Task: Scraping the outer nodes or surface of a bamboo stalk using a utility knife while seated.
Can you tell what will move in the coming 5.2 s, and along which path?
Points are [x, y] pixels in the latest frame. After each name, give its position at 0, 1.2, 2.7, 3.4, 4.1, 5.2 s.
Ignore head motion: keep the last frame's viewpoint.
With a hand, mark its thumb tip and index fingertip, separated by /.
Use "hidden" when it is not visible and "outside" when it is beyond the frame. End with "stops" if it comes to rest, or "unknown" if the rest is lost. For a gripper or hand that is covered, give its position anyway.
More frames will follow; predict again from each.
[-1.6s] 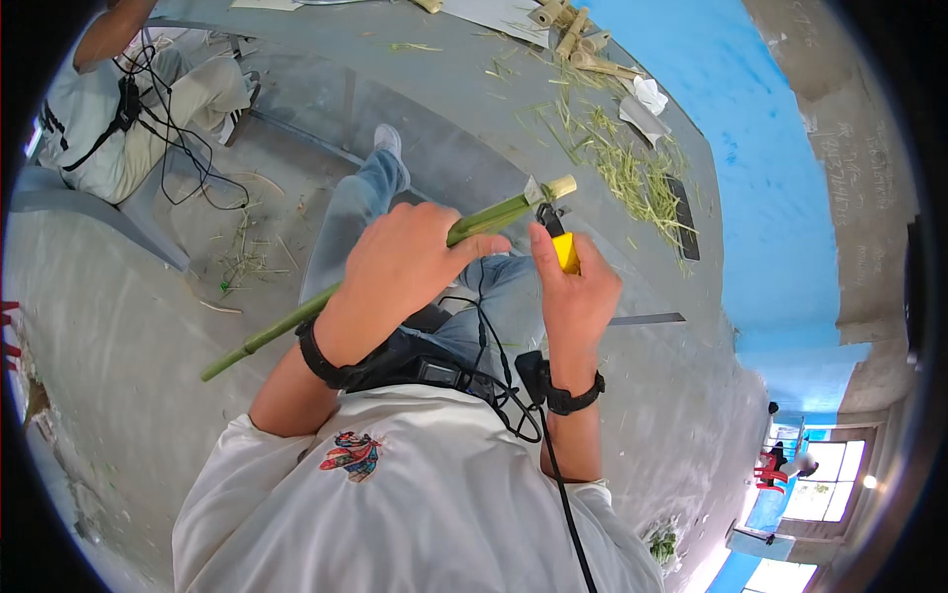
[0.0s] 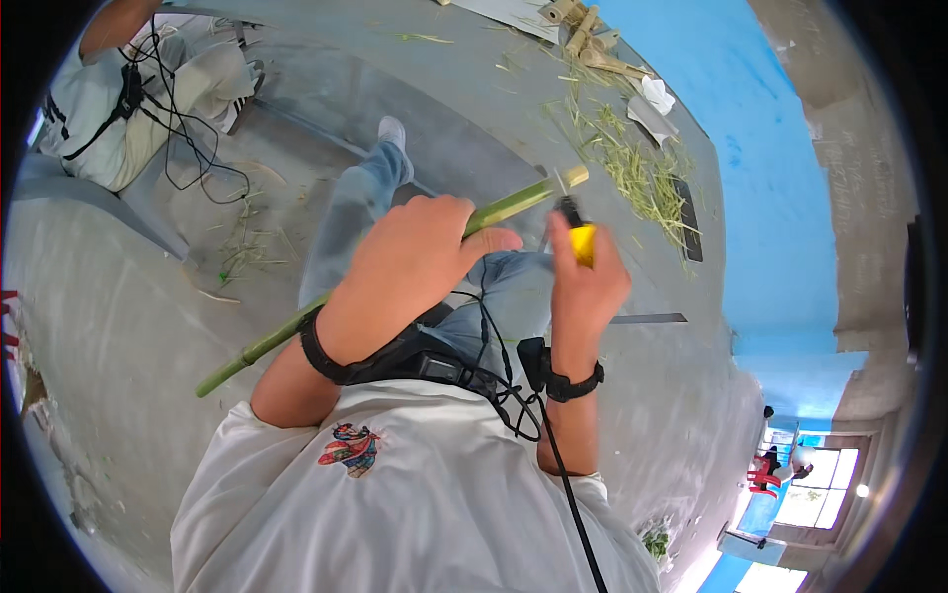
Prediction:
green bamboo stalk: [477, 219] [441, 229] [453, 237] [472, 227] [447, 236] [433, 233]
yellow utility knife: [581, 237] [639, 245] [520, 267] [504, 273] [591, 253] [581, 256]
left hand: [513, 245]/[442, 245] [462, 233]/[408, 247] [497, 270]/[439, 256] [488, 285]/[440, 244] [486, 263]/[431, 255] [469, 256]/[416, 255]
right hand: [551, 219]/[579, 248] [611, 213]/[624, 250] [486, 268]/[523, 285] [470, 273]/[509, 290] [569, 237]/[583, 273] [554, 240]/[571, 275]

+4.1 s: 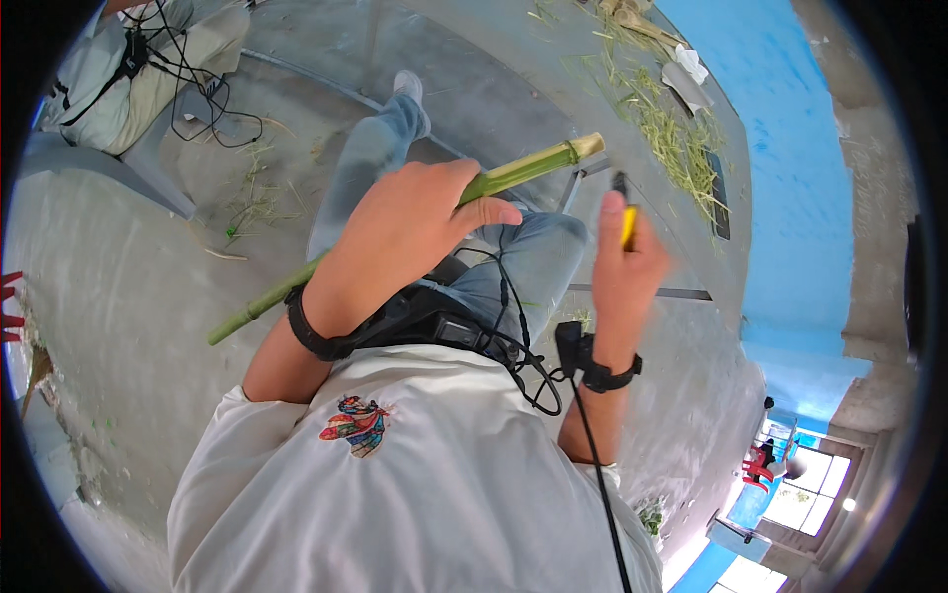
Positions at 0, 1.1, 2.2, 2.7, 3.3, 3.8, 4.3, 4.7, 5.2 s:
green bamboo stalk: [477, 187] [461, 184] [471, 187] [470, 189] [461, 196] [466, 187] [468, 193] [456, 189] [452, 201]
yellow utility knife: [628, 219] [616, 221] [566, 218] [543, 231] [592, 209] [537, 227] [534, 226] [606, 215] [522, 234]
left hand: [519, 219]/[458, 206] [500, 210]/[440, 207] [511, 215]/[444, 205] [512, 216]/[449, 208] [499, 223]/[429, 213] [500, 215]/[436, 205] [519, 231]/[447, 207] [499, 210]/[423, 211] [505, 238]/[453, 216]
right hand: [607, 199]/[617, 239] [590, 201]/[603, 241] [531, 201]/[557, 233] [510, 221]/[543, 246] [566, 193]/[587, 231] [507, 216]/[542, 247] [505, 218]/[539, 244] [577, 195]/[591, 236] [483, 235]/[527, 251]

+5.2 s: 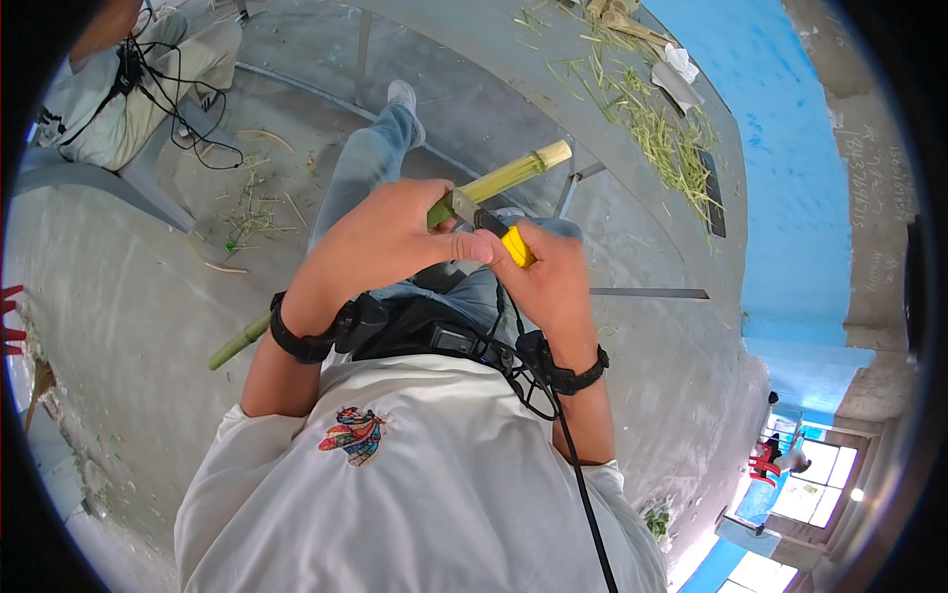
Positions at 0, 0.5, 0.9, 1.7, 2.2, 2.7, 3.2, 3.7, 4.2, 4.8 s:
green bamboo stalk: [441, 212] [461, 207] [440, 217] [443, 212] [454, 201] [459, 207] [467, 201] [441, 209] [477, 204] [481, 190]
yellow utility knife: [512, 242] [570, 220] [641, 229] [512, 247] [561, 223] [554, 239] [538, 233] [643, 232] [551, 242] [522, 241]
left hand: [494, 247]/[444, 226] [507, 221]/[434, 235] [482, 231]/[412, 234] [495, 245]/[449, 223] [495, 234]/[433, 221] [500, 232]/[439, 226] [507, 220]/[445, 219] [474, 218]/[412, 235] [495, 221]/[462, 214] [508, 255]/[462, 227]
right hand: [474, 244]/[519, 258] [531, 208]/[566, 239] [602, 206]/[621, 243] [477, 249]/[517, 264] [539, 208]/[566, 240] [523, 226]/[554, 259] [508, 220]/[545, 254] [617, 207]/[628, 248] [512, 232]/[547, 261] [483, 244]/[532, 260]

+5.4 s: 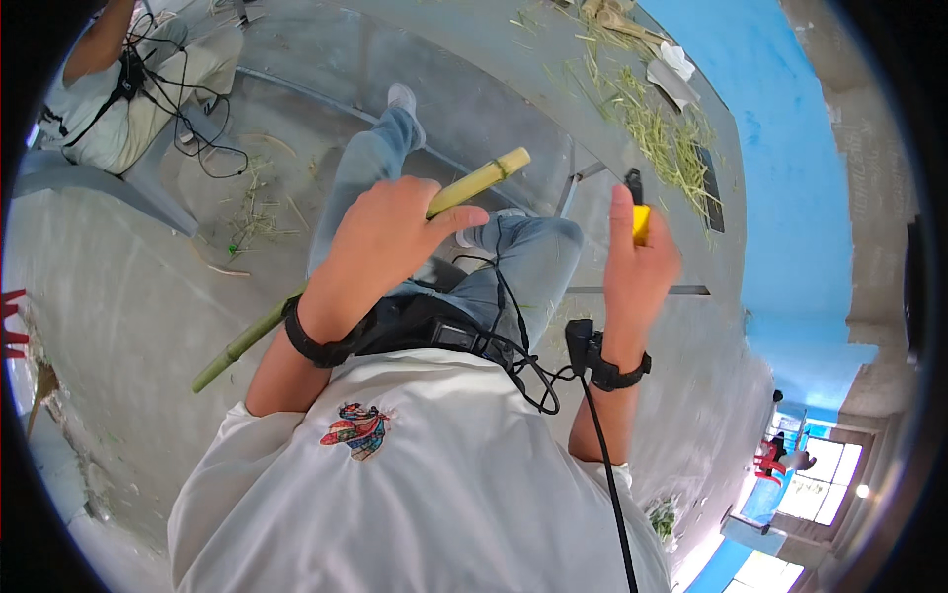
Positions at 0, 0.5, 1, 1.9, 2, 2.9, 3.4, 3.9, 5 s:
green bamboo stalk: [444, 199] [448, 206] [474, 189] [448, 204] [448, 206] [438, 209] [463, 226] [493, 212] [504, 169]
yellow utility knife: [640, 218] [522, 239] [513, 237] [632, 220] [609, 223] [634, 223] [577, 215] [600, 227] [541, 220]
left hand: [482, 220]/[416, 222] [498, 248]/[458, 220] [492, 264]/[464, 232] [483, 223]/[414, 233] [488, 237]/[416, 239] [487, 243]/[418, 252] [484, 255]/[450, 240] [499, 237]/[493, 242] [521, 237]/[493, 200]
right hand: [612, 196]/[625, 238] [483, 238]/[525, 256] [472, 240]/[519, 253] [609, 198]/[611, 230] [574, 200]/[587, 226] [601, 198]/[597, 212] [528, 199]/[529, 195] [572, 212]/[579, 226] [505, 224]/[547, 231]

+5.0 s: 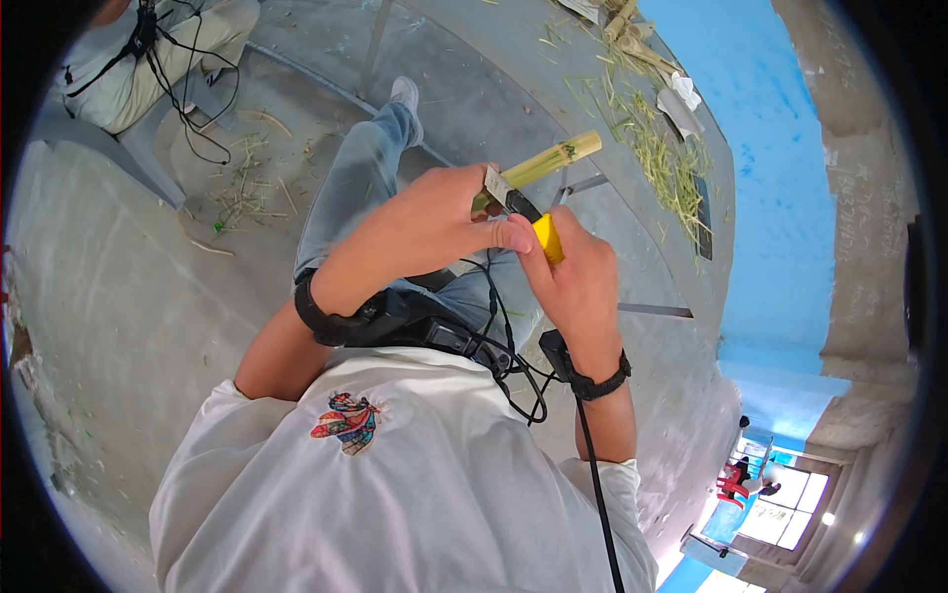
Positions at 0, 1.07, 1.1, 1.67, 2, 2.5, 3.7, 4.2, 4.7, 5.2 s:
green bamboo stalk: [514, 178] [507, 186] [508, 186] [483, 185] [463, 204] [482, 193] [509, 186] [475, 199] [451, 196] [480, 240]
yellow utility knife: [544, 231] [536, 238] [536, 239] [558, 224] [601, 237] [540, 245] [533, 244] [524, 241] [636, 236] [583, 234]
left hand: [525, 247]/[498, 207] [519, 226]/[484, 205] [522, 233]/[486, 206] [518, 219]/[455, 204] [485, 232]/[425, 220] [519, 240]/[458, 217] [525, 235]/[462, 207] [515, 238]/[474, 209] [475, 206]/[420, 213] [512, 264]/[477, 246]
right hand: [509, 231]/[548, 243] [503, 236]/[537, 250] [502, 237]/[537, 251] [522, 213]/[552, 239] [579, 216]/[596, 254] [510, 232]/[538, 258] [504, 234]/[527, 255] [494, 233]/[522, 255] [610, 209]/[620, 241] [557, 214]/[554, 224]

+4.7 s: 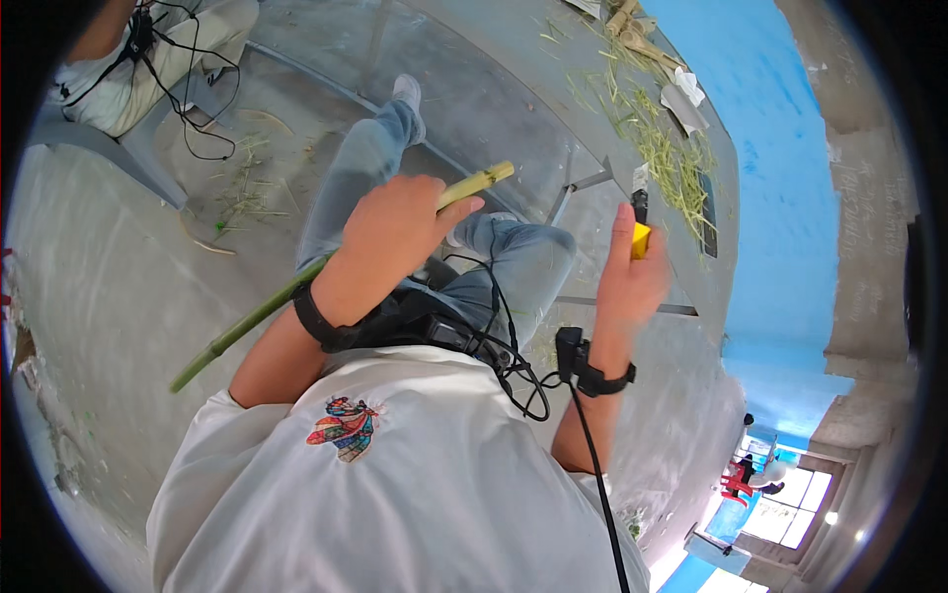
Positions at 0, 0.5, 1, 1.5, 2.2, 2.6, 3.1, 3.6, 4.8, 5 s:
green bamboo stalk: [450, 194] [481, 240] [496, 231] [481, 232] [498, 223] [482, 209] [475, 215] [480, 216] [474, 219] [461, 219]
yellow utility knife: [640, 234] [585, 233] [587, 273] [540, 267] [618, 241] [586, 247] [577, 238] [543, 250] [578, 242] [635, 242]
left hand: [475, 205]/[420, 212] [513, 264]/[477, 245] [495, 253]/[478, 246] [506, 274]/[482, 235] [520, 244]/[459, 243] [507, 234]/[444, 230] [509, 245]/[446, 240] [509, 228]/[458, 239] [486, 231]/[443, 243] [479, 229]/[428, 252]
right hand: [613, 207]/[624, 239] [559, 213]/[556, 223] [570, 262]/[578, 270] [507, 261]/[543, 281] [586, 223]/[606, 258] [568, 227]/[585, 262] [542, 221]/[570, 258] [510, 237]/[545, 264] [566, 221]/[590, 253] [612, 216]/[621, 254]

